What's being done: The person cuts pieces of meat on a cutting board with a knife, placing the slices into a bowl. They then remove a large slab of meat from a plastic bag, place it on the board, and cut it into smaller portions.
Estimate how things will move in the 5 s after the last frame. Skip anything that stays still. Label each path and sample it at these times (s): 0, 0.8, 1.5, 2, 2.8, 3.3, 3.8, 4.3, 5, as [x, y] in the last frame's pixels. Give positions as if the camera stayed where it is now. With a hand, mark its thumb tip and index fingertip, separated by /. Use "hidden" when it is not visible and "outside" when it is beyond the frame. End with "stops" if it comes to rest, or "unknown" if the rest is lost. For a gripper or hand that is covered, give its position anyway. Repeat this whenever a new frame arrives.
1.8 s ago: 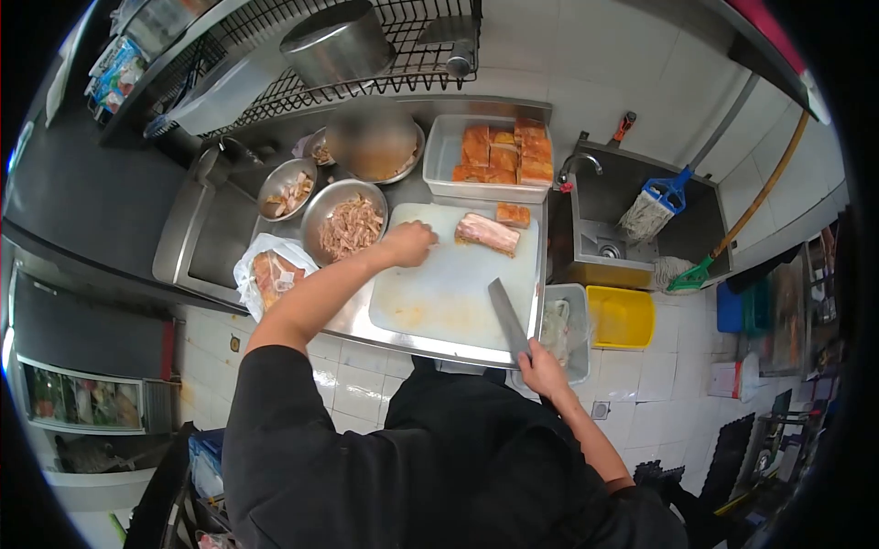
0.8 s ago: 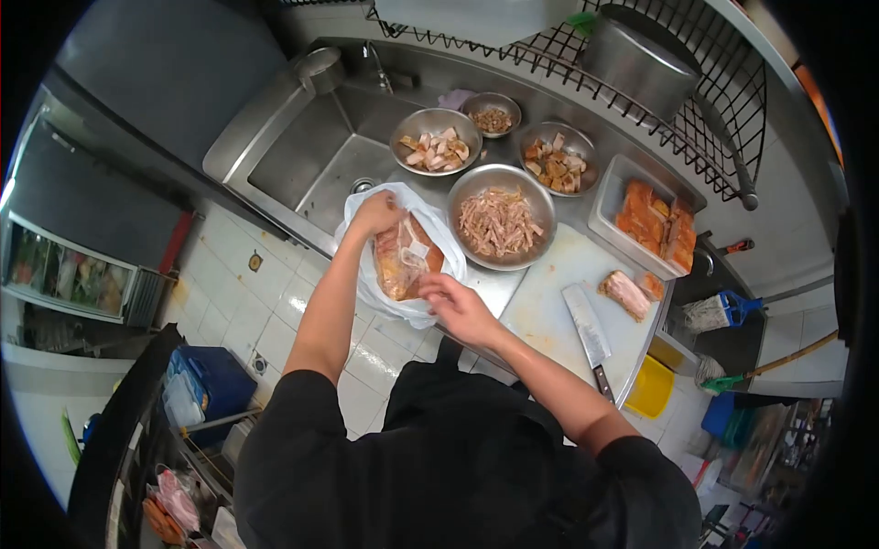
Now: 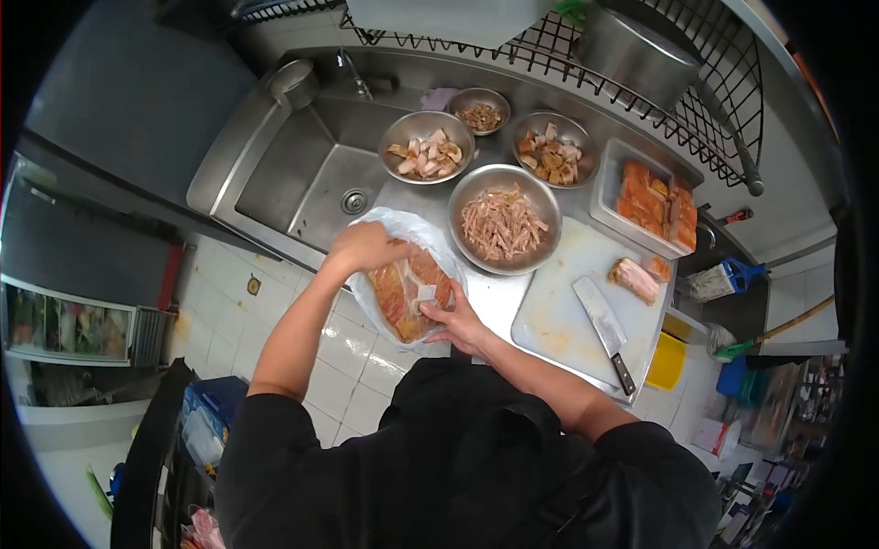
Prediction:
large orange-brown meat slab: [409, 291] [388, 304] [370, 298] [468, 271] [565, 345] [564, 348] [560, 344] [568, 351] [569, 348]
clear plastic wrap: [413, 291] [389, 309] [366, 306] [467, 282] [570, 344] [577, 334] [563, 336] [572, 331] [588, 338]
left hand: [413, 251]/[384, 245] [335, 314]/[342, 295] [317, 304]/[329, 283] [396, 247]/[416, 224] [550, 320]/[541, 323] [525, 328]/[520, 319] [547, 336]/[518, 307] [549, 293]/[539, 291] [571, 334]/[557, 304]
right hand: [421, 302]/[442, 276] [420, 310]/[442, 273] [445, 293]/[450, 280] [514, 334]/[541, 285] [591, 369]/[603, 360] [619, 329]/[621, 327] [585, 331]/[607, 295] [605, 333]/[604, 326] [627, 305]/[622, 303]

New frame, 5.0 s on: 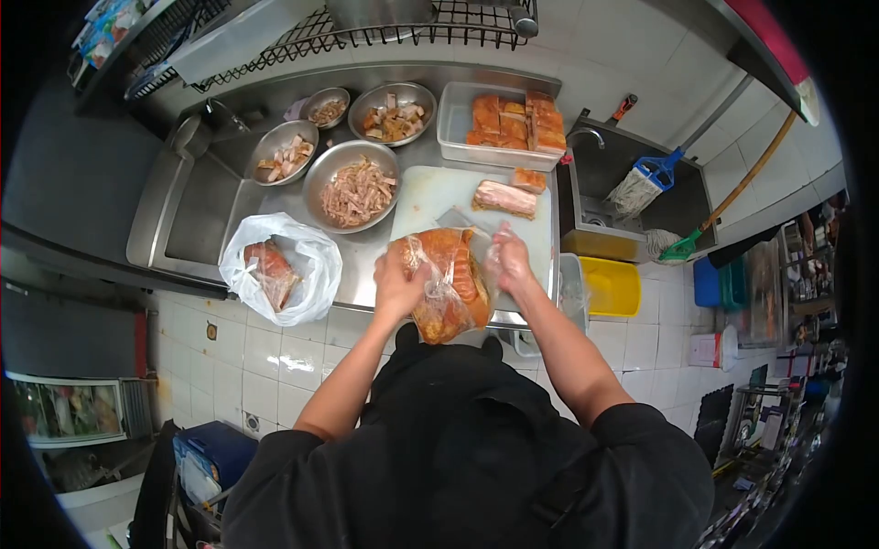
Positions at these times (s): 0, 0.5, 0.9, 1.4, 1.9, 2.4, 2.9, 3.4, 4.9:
large kitchen knife with dark handle: [464, 226] [464, 226] [464, 226] [464, 226] [464, 226] [464, 226] [464, 226] [464, 226] [575, 280]
large orange-brown meat slab: [442, 283] [411, 273] [405, 269] [408, 253] [422, 259] [424, 244] [387, 202] [399, 222] [436, 252]
clear plastic wrap: [468, 269] [419, 241] [483, 215] [455, 242] [462, 163] [520, 229] [602, 262] [570, 293] hidden
pink striped pork belly piece: [505, 200] [505, 200] [505, 200] [505, 200] [505, 200] [505, 200] [505, 200] [505, 200] [452, 181]
left hand: [425, 263]/[405, 240] [405, 263]/[397, 251] [397, 275]/[394, 262] [377, 273]/[390, 251] [378, 255]/[411, 237] [393, 245]/[413, 237] [355, 212]/[378, 194] [392, 224]/[387, 204] [446, 198]/[442, 159]
right hand: [498, 223]/[492, 224] [412, 199]/[416, 213] [523, 170]/[524, 177] [460, 251]/[454, 228] [497, 108]/[489, 124] [514, 169]/[513, 179] [650, 294]/[649, 287] [578, 295]/[584, 283] [578, 317]/[585, 310]

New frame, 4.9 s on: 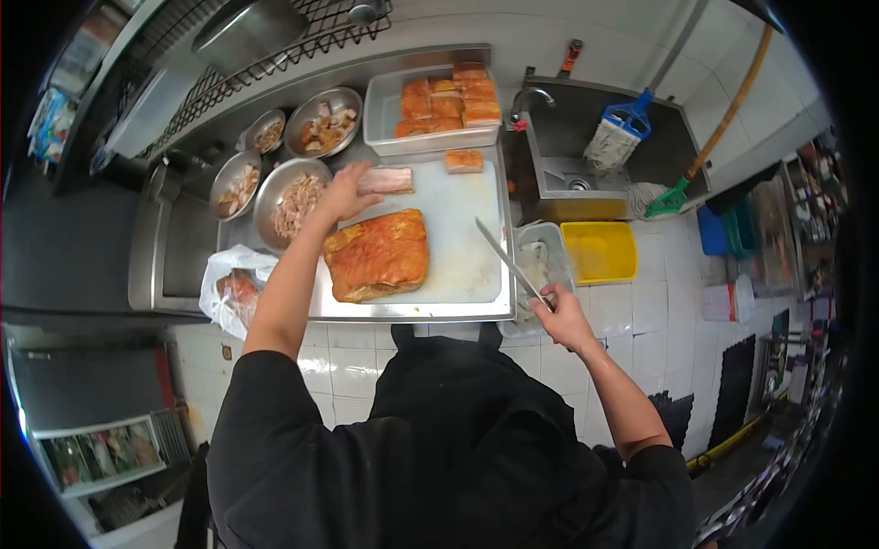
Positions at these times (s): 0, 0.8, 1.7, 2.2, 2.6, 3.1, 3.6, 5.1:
large kitchen knife with dark handle: [514, 266] [472, 245] [419, 187] [422, 192] [419, 191] [433, 217] [442, 219] [515, 266]
large orange-brown meat slab: [378, 255] [393, 247] [396, 247] [398, 246] [398, 245] [398, 251] [398, 251] [377, 225]
left hand: [376, 200]/[367, 161] [399, 279]/[411, 213] [433, 221]/[429, 203] [432, 221]/[426, 205] [433, 224]/[426, 207] [436, 226]/[431, 207] [436, 227]/[431, 209] [468, 215]/[455, 196]
right hand: [533, 302]/[544, 293] [499, 273]/[503, 264] [461, 246]/[462, 243] [464, 257]/[465, 253] [452, 242]/[455, 242] [464, 273]/[465, 265] [461, 265]/[460, 259] [513, 284]/[516, 280]

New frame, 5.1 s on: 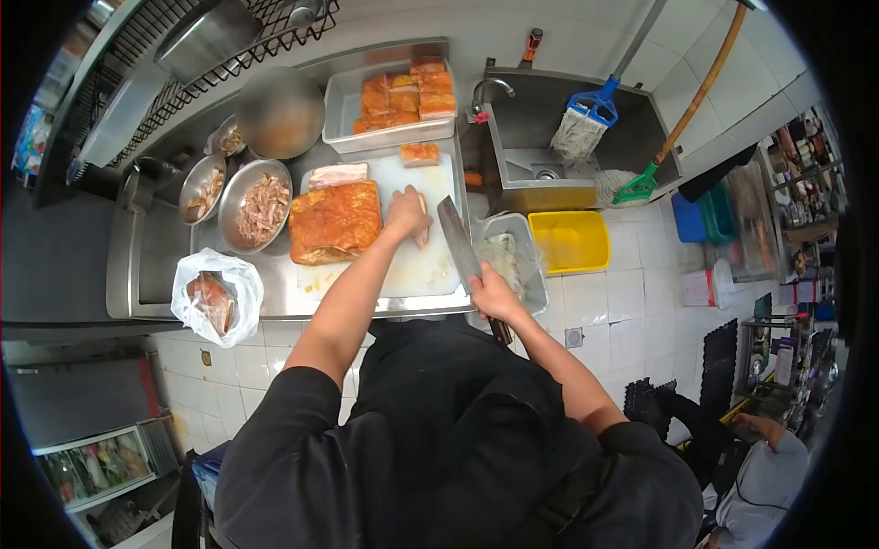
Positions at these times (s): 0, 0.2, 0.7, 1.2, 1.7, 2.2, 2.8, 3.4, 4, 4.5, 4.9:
large kitchen knife with dark handle: [464, 254] [463, 254] [437, 240] [450, 232] [432, 241] [421, 215] [431, 259] [412, 212] [406, 226] [423, 265] [419, 268]
small brown meat slice: [422, 220] [407, 207] [431, 242] [427, 238] [426, 237] [423, 240] [428, 231] stops
left hand: [425, 207]/[411, 189] [425, 221]/[404, 196] [422, 245]/[420, 217] [420, 241]/[416, 219] [419, 238]/[415, 225] [416, 239]/[415, 225] [406, 265]/[412, 254] [401, 262]/[405, 251] stops
right hand: [470, 274]/[474, 271] [473, 277]/[477, 274] [455, 267]/[458, 261] [461, 260]/[468, 253] [448, 269]/[456, 266] [436, 237]/[444, 232] [457, 294]/[462, 286] [428, 253]/[433, 242] [424, 251]/[430, 245] [448, 302]/[451, 294] [446, 298]/[446, 292]

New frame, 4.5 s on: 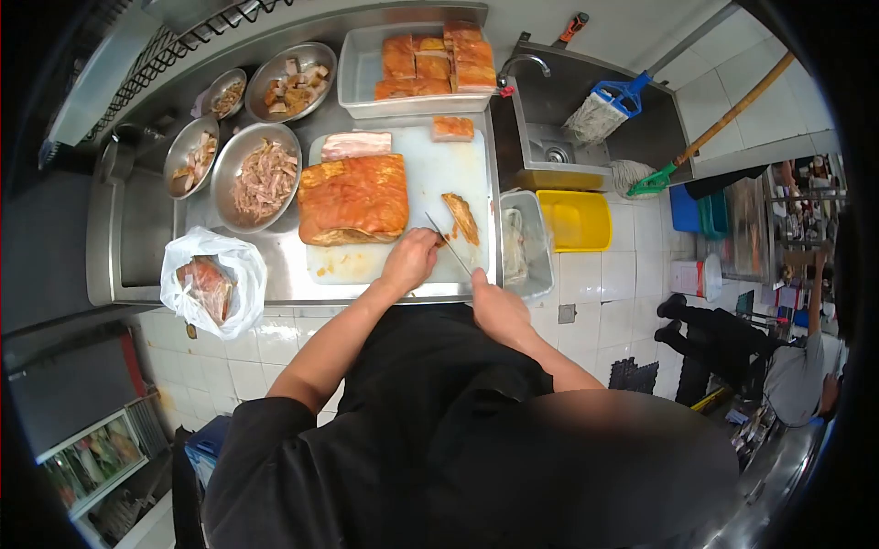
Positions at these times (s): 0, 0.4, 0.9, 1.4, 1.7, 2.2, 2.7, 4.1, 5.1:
large kitchen knife with dark handle: [455, 253] [453, 257] [441, 253] [466, 240] [460, 247] [450, 255] [483, 252] [285, 143] [457, 219]
left hand: [429, 245]/[436, 239] [427, 248]/[432, 239] [418, 247]/[422, 241] [429, 252]/[431, 244] [428, 255]/[428, 248] [423, 257]/[424, 252] [427, 248]/[426, 238] [254, 99]/[250, 93] [233, 97]/[236, 90]
right hand: [481, 293]/[483, 285] [482, 291]/[480, 284] [475, 297]/[473, 286] [493, 293]/[493, 281] [484, 293]/[489, 282] [476, 299]/[481, 287] [500, 288]/[507, 277] [288, 151]/[299, 137] [442, 247]/[455, 250]

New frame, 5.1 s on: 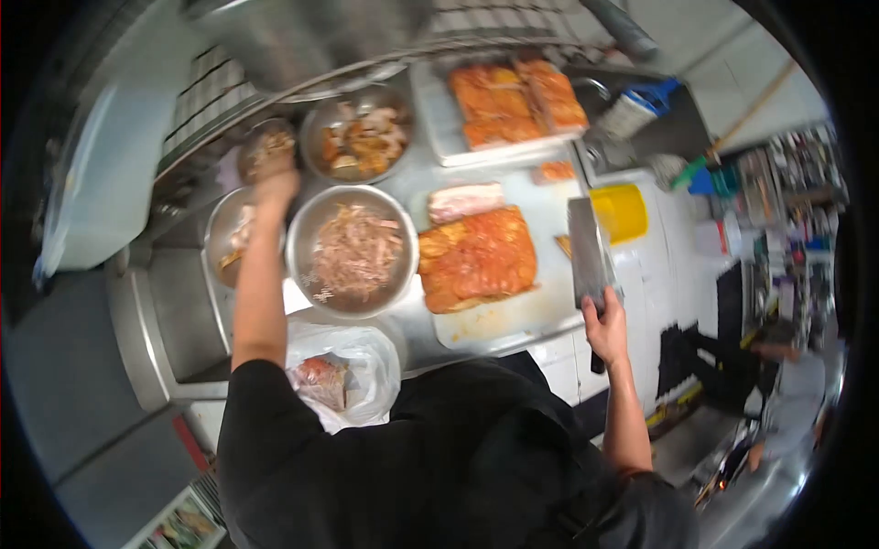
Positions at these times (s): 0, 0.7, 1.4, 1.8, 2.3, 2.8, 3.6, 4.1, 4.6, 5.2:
large kitchen knife with dark handle: [591, 268] [597, 264] [579, 255] [575, 246] [575, 252] [560, 238] [559, 241] [567, 248] [558, 246] [572, 236]
small brown meat slice: [563, 246] [566, 263] [567, 267] [564, 264] [563, 265] [559, 262] stops
left hand: [281, 155]/[281, 146] [569, 256]/[575, 250] [571, 264]/[575, 257] [570, 265]/[574, 257] [567, 265]/[571, 257] [566, 263]/[569, 257] [559, 264]/[564, 259] [554, 264]/[556, 260] stops
right hand: [585, 296]/[592, 295] [606, 296]/[612, 288] [600, 286]/[600, 279] [596, 274]/[594, 265] [596, 285]/[594, 275] [582, 266]/[578, 257] [581, 272]/[579, 262] [589, 270]/[584, 258] [579, 271]/[577, 259] [585, 257]/[587, 245]

